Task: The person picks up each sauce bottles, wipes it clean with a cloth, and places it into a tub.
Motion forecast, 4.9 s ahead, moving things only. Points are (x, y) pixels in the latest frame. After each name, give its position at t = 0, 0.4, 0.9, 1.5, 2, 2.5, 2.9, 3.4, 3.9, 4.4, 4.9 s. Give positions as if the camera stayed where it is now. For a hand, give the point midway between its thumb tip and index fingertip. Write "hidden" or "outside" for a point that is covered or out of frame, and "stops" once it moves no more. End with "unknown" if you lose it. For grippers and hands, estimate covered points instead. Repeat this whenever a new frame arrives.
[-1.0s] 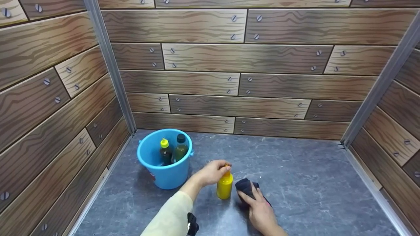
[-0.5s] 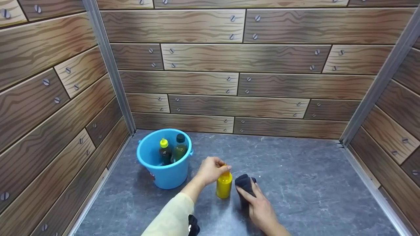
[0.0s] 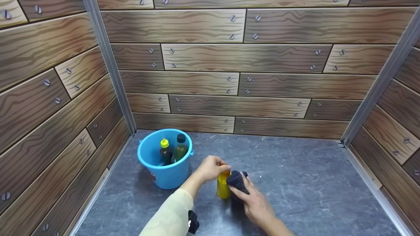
black cloth with pink patch: (237, 181) (231, 178) (229, 178) (229, 180) (230, 184) (239, 192) (250, 192) (264, 190) stops
left hand: (235, 170) (234, 170) (234, 170) (233, 170) (234, 170) (234, 170) (234, 170) (234, 170) (234, 170) (229, 164) (226, 158)
right hand: (242, 194) (236, 190) (232, 189) (230, 192) (233, 197) (238, 205) (246, 202) (255, 197) stops

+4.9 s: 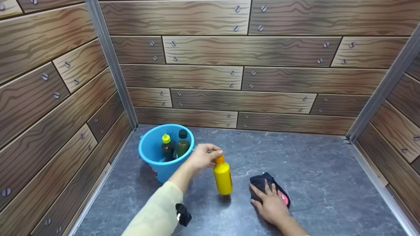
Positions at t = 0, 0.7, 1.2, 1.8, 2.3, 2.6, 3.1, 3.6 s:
yellow sauce bottle with orange cap: (222, 176) (199, 152) (172, 139) (161, 143) (166, 149) (169, 152) (171, 154) (171, 156)
left hand: (228, 155) (201, 128) (173, 116) (164, 124) (171, 134) (175, 138) (178, 142) (180, 147)

